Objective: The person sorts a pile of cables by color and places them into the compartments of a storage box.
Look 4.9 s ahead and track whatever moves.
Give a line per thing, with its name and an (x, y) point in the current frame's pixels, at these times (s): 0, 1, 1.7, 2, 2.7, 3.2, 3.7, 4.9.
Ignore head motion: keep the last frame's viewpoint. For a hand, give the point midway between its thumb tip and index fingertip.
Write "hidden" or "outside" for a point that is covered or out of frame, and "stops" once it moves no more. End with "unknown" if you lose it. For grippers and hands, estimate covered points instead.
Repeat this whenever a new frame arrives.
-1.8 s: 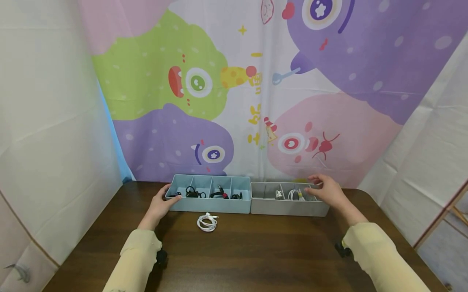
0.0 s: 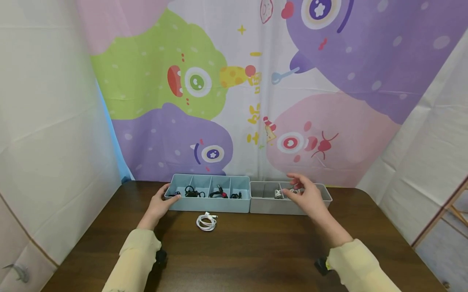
right hand: (280, 181) (262, 186) (246, 194) (241, 196) (232, 202) (224, 206) (219, 209) (213, 220)

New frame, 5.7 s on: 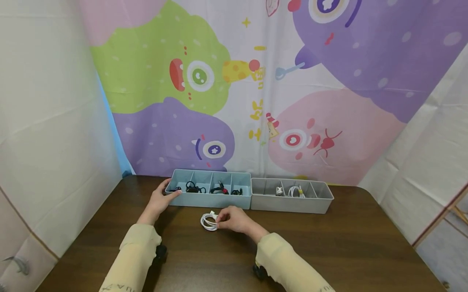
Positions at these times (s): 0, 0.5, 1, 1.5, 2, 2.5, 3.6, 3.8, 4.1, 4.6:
coiled white cable: (210, 221) (215, 220) (220, 221) (224, 219) (228, 214) (233, 206) (251, 192) (255, 189) (263, 185) (274, 179)
right hand: (215, 220) (220, 214) (223, 212) (225, 210) (230, 205) (236, 198) (253, 184) (257, 182) (264, 179) (276, 173)

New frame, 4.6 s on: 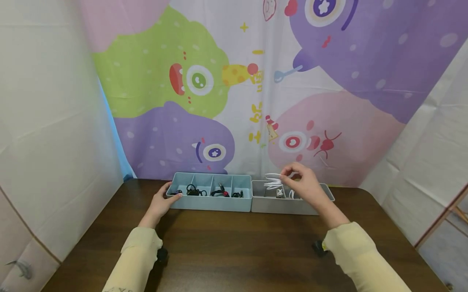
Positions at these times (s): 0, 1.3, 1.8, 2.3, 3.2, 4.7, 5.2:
coiled white cable: (273, 181) (306, 171) (314, 171) (317, 173) (323, 185) (320, 191) (321, 193)
right hand: (276, 175) (308, 167) (316, 167) (318, 170) (324, 182) (322, 188) (323, 191)

